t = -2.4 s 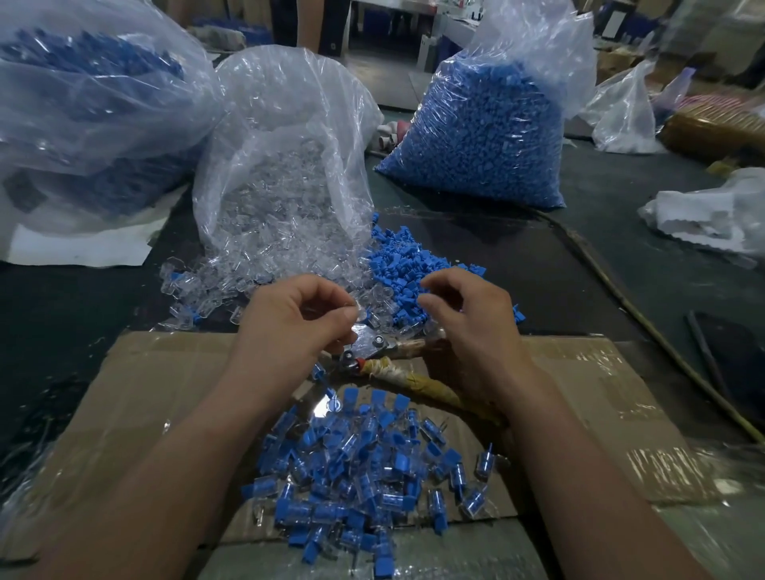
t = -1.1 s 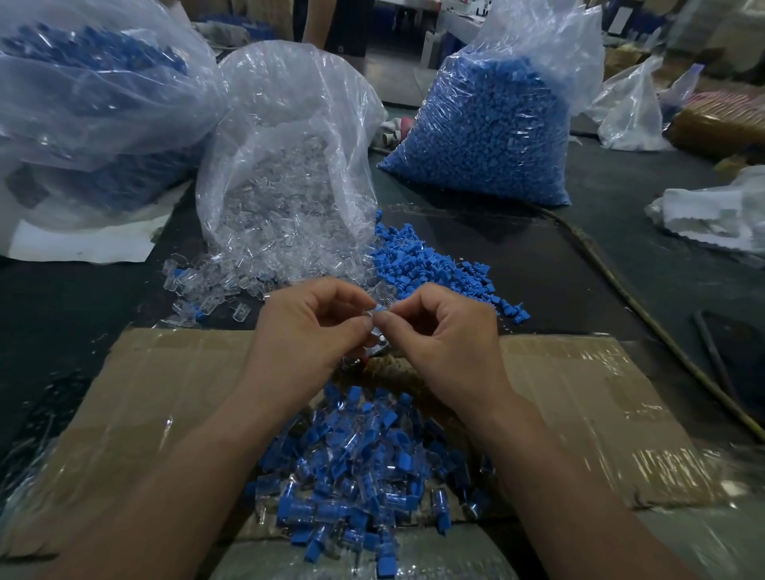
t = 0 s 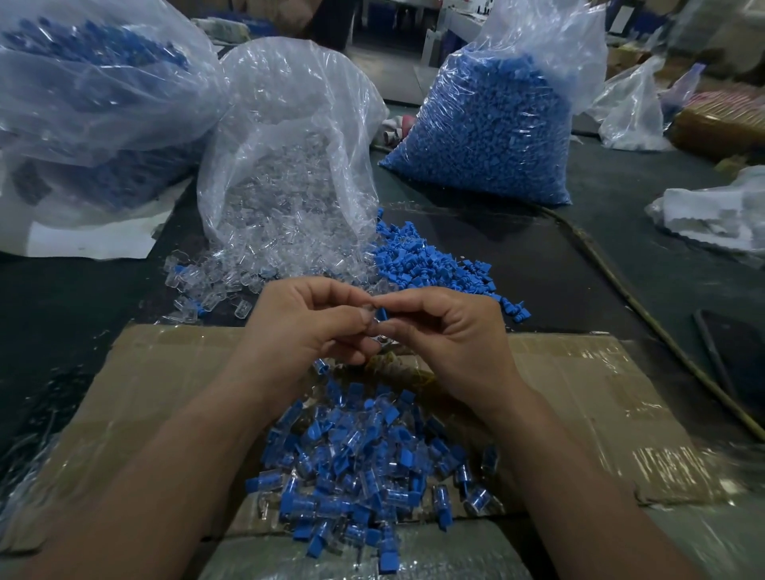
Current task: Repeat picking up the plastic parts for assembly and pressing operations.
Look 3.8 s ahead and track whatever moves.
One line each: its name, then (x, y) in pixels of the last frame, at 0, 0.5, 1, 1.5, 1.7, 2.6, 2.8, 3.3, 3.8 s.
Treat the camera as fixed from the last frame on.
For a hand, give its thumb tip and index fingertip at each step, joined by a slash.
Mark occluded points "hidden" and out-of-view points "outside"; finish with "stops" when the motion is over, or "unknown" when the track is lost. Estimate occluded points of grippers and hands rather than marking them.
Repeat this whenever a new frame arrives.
pliers with taped yellow handles: (398, 364) (398, 364) (406, 358) (404, 349) (403, 342) (402, 301) stops
clear plastic shell: (372, 315) (373, 321) (362, 305) (366, 306) (361, 298) (347, 278) (346, 278) (349, 280) (340, 277)
small blue plastic insert: (381, 315) (379, 322) (363, 297) (361, 298) (356, 292) (338, 274) (339, 274) (341, 279) (334, 272)
left hand: (375, 322)/(376, 312) (378, 328)/(378, 320) (357, 305)/(359, 301) (352, 306)/(356, 301) (348, 301)/(351, 295) (333, 281)/(340, 278) (334, 282)/(341, 278) (336, 284)/(346, 281) (326, 276)/(332, 273)
right hand: (375, 323)/(372, 279) (372, 332)/(369, 287) (429, 372)/(421, 318) (407, 363)/(403, 341) (410, 348)/(411, 339) (409, 336)/(406, 307) (409, 338)/(406, 314) (406, 338)/(401, 322) (412, 339)/(397, 309)

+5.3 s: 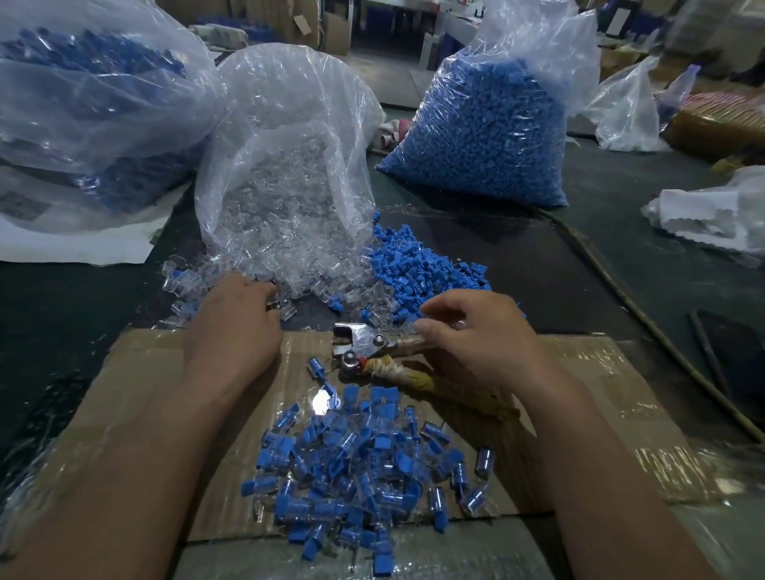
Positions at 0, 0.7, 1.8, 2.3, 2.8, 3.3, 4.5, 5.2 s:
clear plastic shell: hidden (288, 302) (359, 304) (362, 310) (365, 314) (368, 308) (370, 317) (360, 313)
small blue plastic insert: hidden hidden hidden (422, 286) (375, 311) (374, 305) (379, 316) (359, 305)
left hand: (276, 298)/(268, 275) (285, 292)/(288, 291) (353, 309)/(362, 297) (362, 317)/(358, 307) (373, 325)/(372, 308) (371, 313)/(377, 299) (372, 331)/(376, 322) (355, 316)/(355, 310)
right hand: (408, 317)/(412, 303) (427, 305)/(426, 304) (408, 298)/(394, 288) (414, 288)/(416, 284) (382, 307)/(379, 307) (367, 317)/(365, 292) (376, 319)/(373, 287) (412, 340)/(409, 310)

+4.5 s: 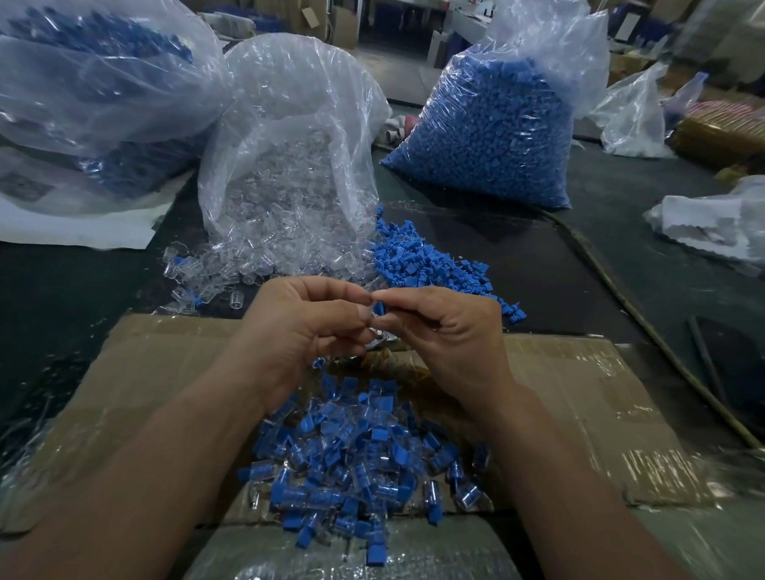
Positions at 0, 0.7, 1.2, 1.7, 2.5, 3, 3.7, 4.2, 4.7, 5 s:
pliers with taped yellow handles: (396, 360) (396, 360) (400, 356) (408, 296) (395, 297) (395, 296) (411, 338) (397, 344) stops
clear plastic shell: (371, 309) (360, 305) (359, 302) (342, 278) (341, 271) (339, 271) (396, 357) hidden hidden hidden
small blue plastic insert: (379, 309) (360, 298) (358, 296) (336, 272) (334, 269) (332, 270) (404, 362) hidden hidden hidden
left hand: (372, 323)/(376, 314) (355, 308)/(356, 302) (353, 304)/(354, 296) (330, 279)/(332, 276) (330, 275)/(335, 271) (330, 276)/(334, 273) (397, 368)/(396, 356) (356, 316)/(362, 309) (305, 306)/(304, 292) (305, 292)/(308, 295)
right hand: (376, 312)/(374, 280) (411, 335)/(409, 305) (405, 389)/(398, 326) (429, 326)/(423, 304) (404, 339)/(396, 312) (408, 337)/(404, 317) (397, 359)/(392, 323) (387, 383)/(390, 321) (394, 385)/(396, 309) (391, 367)/(396, 312)

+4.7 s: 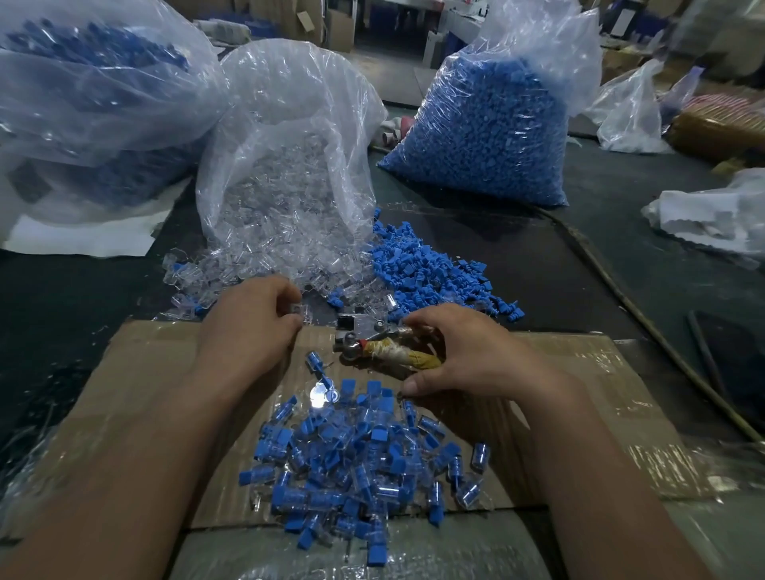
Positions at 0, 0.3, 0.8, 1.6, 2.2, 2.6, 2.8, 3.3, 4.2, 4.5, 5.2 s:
clear plastic shell: (299, 311) (307, 299) (348, 299) (351, 301) (355, 300) (360, 308) (361, 310) (363, 311) (365, 314) (365, 314) (346, 293)
small blue plastic insert: hidden hidden hidden hidden (385, 288) (366, 308) (367, 309) (371, 308) (375, 314) (374, 314) (344, 286)
left hand: (302, 310)/(301, 296) (302, 296)/(305, 299) (343, 303)/(346, 298) (345, 305)/(348, 300) (348, 301)/(351, 299) (362, 309)/(364, 302) (363, 314)/(365, 305) (364, 316)/(372, 310) (365, 322)/(371, 315) (364, 322)/(372, 314) (337, 297)/(340, 291)
right hand: (393, 386)/(393, 311) (389, 368)/(394, 313) (424, 298)/(416, 264) (409, 306)/(400, 297) (380, 298)/(371, 276) (367, 314)/(358, 301) (364, 316)/(361, 303) (357, 322)/(352, 289) (369, 325)/(367, 285) (369, 322)/(369, 280) (410, 336)/(411, 309)

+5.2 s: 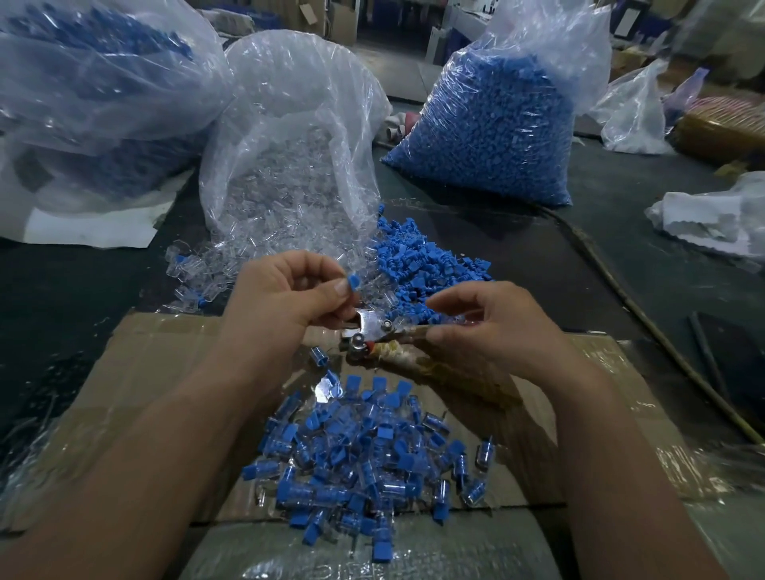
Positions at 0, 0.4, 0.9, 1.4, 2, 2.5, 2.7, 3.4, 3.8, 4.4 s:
pliers with taped yellow handles: (405, 350) (406, 348) (407, 326) (407, 292) (400, 299) (398, 299) (401, 298) (424, 347) (426, 350) (404, 346)
clear plastic shell: (355, 288) (359, 291) (352, 282) (350, 271) (349, 273) (345, 272) (347, 274) (413, 380) hidden hidden
small blue plastic insert: (354, 281) (357, 284) (346, 276) (341, 267) (342, 270) (337, 269) (340, 271) (422, 385) hidden hidden
left hand: (346, 292)/(350, 286) (348, 294)/(352, 288) (339, 286)/(343, 279) (335, 275)/(340, 267) (337, 279)/(342, 271) (333, 274)/(338, 269) (335, 275)/(340, 268) (421, 386)/(420, 368) (425, 376)/(427, 366) (298, 299)/(311, 278)
right hand: (417, 333)/(419, 306) (404, 394)/(397, 315) (420, 338)/(410, 322) (418, 330)/(410, 293) (403, 336)/(400, 317) (403, 333)/(401, 322) (403, 335)/(391, 303) (393, 367)/(392, 338) (391, 380)/(387, 321) (387, 357)/(390, 308)

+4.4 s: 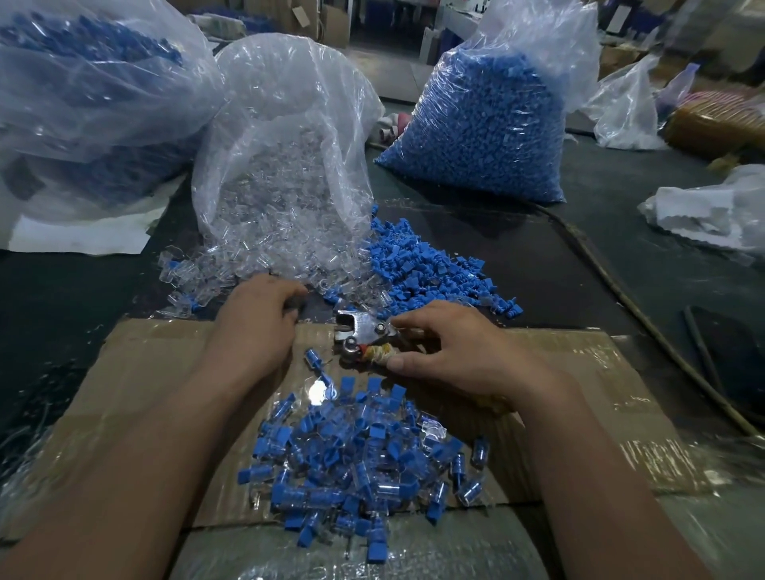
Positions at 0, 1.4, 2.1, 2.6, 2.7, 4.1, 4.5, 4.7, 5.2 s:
clear plastic shell: hidden (343, 281) (343, 284) (352, 293) (354, 291) (364, 311) (365, 311) (365, 317) (350, 295)
small blue plastic insert: hidden hidden (416, 302) (402, 281) (385, 282) (372, 311) (374, 312) (373, 318) (347, 288)
left hand: (292, 302)/(304, 280) (342, 294)/(350, 270) (340, 297)/(348, 274) (347, 303)/(349, 289) (348, 298)/(349, 288) (370, 324)/(368, 316) (368, 323)/(371, 317) (370, 329)/(370, 321) (342, 298)/(344, 294)
right hand: (380, 357)/(383, 308) (436, 304)/(420, 309) (407, 295)/(414, 311) (401, 282)/(397, 273) (383, 287)/(379, 276) (367, 321)/(367, 275) (370, 318)/(366, 283) (368, 323)/(364, 285) (413, 340)/(412, 314)

